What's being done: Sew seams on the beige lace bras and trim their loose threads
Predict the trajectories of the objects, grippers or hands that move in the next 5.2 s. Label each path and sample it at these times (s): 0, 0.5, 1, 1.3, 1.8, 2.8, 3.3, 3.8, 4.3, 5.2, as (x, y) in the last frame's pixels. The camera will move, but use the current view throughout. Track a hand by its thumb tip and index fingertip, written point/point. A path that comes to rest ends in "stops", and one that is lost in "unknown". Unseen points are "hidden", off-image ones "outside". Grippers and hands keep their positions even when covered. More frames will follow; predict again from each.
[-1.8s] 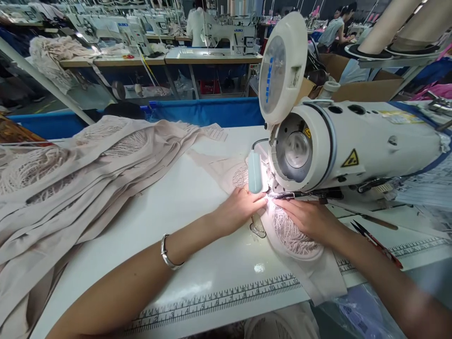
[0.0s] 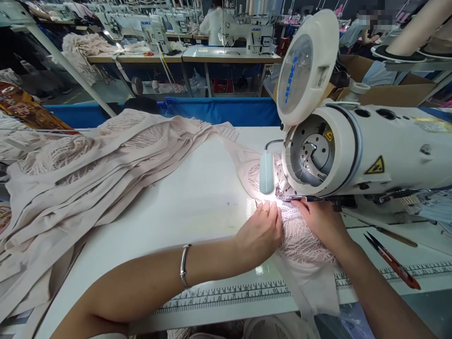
beige lace bra: (295, 234) (291, 236) (289, 235) (286, 236) (279, 232) (267, 236) (261, 225) (257, 211) (253, 205) (249, 202)
left hand: (275, 225)/(279, 210) (276, 225)/(281, 212) (272, 222)/(276, 213) (270, 220)/(277, 210) (267, 209)/(274, 207) (280, 222)/(280, 222) (271, 209)/(268, 213) (285, 243)/(289, 218) (273, 215)/(269, 221) (272, 214)/(271, 217)
right hand: (295, 201)/(295, 207) (297, 202)/(295, 205) (299, 210)/(285, 203) (305, 212)/(283, 205) (304, 211)/(284, 204) (302, 212)/(288, 219) (298, 213)/(280, 212) (299, 213)/(281, 212) (303, 212)/(284, 217) (298, 215)/(281, 215)

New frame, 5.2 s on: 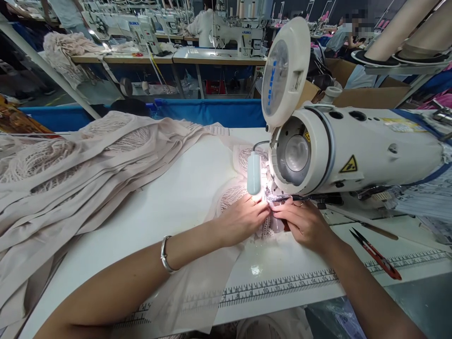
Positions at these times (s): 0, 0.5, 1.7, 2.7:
beige lace bra: (240, 202) (238, 198) (228, 184) (221, 198)
left hand: (262, 214)/(262, 217) (266, 215)/(262, 210) (257, 201)/(264, 204) outside
right hand: (287, 214)/(271, 215) (289, 212)/(273, 217) (292, 211)/(277, 215) outside/(256, 315)

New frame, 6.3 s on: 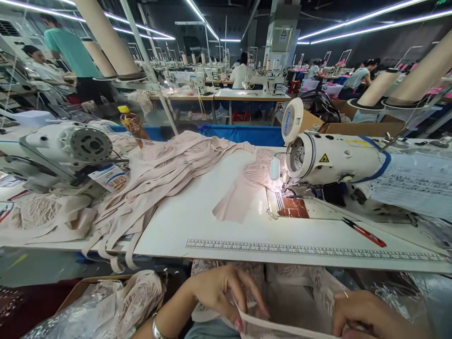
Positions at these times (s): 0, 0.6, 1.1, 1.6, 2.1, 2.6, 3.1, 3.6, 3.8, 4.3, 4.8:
beige lace bra: (286, 315) (274, 309) (272, 307) (272, 306) (278, 323) (280, 319) (279, 314) (278, 314) (277, 313) (285, 325) (285, 329)
left hand: (248, 333)/(241, 329) (273, 279)/(281, 288) (275, 281)/(283, 292) (275, 282)/(282, 295) (287, 294)/(274, 322) (277, 277)/(282, 301) (283, 283)/(290, 296) (282, 283)/(289, 293) (286, 289)/(288, 296) (297, 297)/(283, 313) (307, 300)/(292, 315)
right hand: (333, 327)/(338, 335) (299, 295)/(280, 274) (292, 289)/(272, 269) (290, 289)/(272, 267) (296, 277)/(292, 299) (284, 284)/(291, 307) (302, 294)/(281, 274) (303, 291)/(282, 272) (295, 295)/(278, 268) (308, 268)/(329, 309) (307, 259)/(314, 301)

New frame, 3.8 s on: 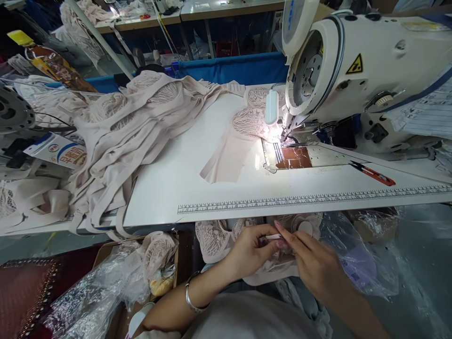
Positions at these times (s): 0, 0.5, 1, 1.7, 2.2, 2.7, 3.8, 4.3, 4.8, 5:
beige lace bra: (275, 260) (284, 270) (283, 273) (284, 268) (281, 264) (275, 260) (282, 260) (287, 256) (282, 257) (282, 256)
left hand: (284, 239)/(286, 243) (296, 247)/(281, 259) (307, 248)/(290, 259) (308, 242)/(283, 254) (287, 238)/(276, 253) (286, 235)/(288, 248) (286, 244)/(273, 257) (278, 244)/(274, 255) (295, 239)/(285, 251) (293, 235)/(289, 246)
right hand: (294, 242)/(276, 222) (310, 220)/(329, 252) (310, 211)/(314, 247) (314, 210)/(327, 240) (336, 209)/(335, 227) (297, 227)/(298, 243) (325, 229)/(329, 247) (307, 237)/(311, 255) (303, 241)/(292, 226) (307, 245)/(285, 227)

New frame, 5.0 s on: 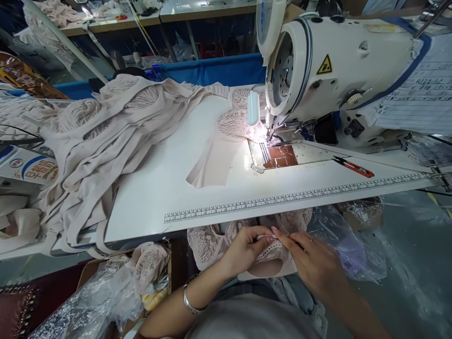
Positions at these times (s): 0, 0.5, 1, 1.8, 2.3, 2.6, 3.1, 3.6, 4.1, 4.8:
left hand: (282, 234)/(280, 246) (280, 233)/(280, 243) (288, 242)/(286, 254) (278, 238)/(266, 253) (273, 237)/(272, 250) (277, 246)/(277, 248) (286, 246)/(274, 247) (287, 244)/(274, 247) (296, 252)/(284, 250) (295, 259)/(282, 252)
right hand: (296, 242)/(274, 227) (302, 240)/(272, 223) (281, 240)/(267, 232) (288, 233)/(288, 251) (291, 234)/(288, 243) (286, 236)/(288, 251) (299, 243)/(280, 234) (300, 243)/(276, 234) (287, 245)/(269, 229) (287, 235)/(287, 245)

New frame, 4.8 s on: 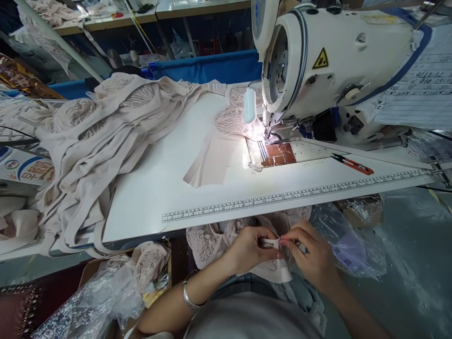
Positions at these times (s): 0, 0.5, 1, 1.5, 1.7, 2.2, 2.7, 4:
beige lace bra: (275, 262) (279, 248) (275, 251) (274, 251) (274, 251) (274, 251) (273, 250) (278, 248)
left hand: (292, 257)/(279, 251) (282, 244)/(274, 244) (283, 239)/(280, 240) (283, 240)/(281, 239) (282, 238)/(280, 238) (283, 238)/(280, 238) (284, 239)/(281, 239) (283, 237)/(278, 245)
right hand: (285, 233)/(285, 244) (309, 221)/(303, 226) (297, 235)/(278, 229) (298, 235)/(277, 227) (299, 235)/(277, 226) (298, 236)/(276, 228) (291, 238)/(272, 221) (316, 212)/(314, 213)

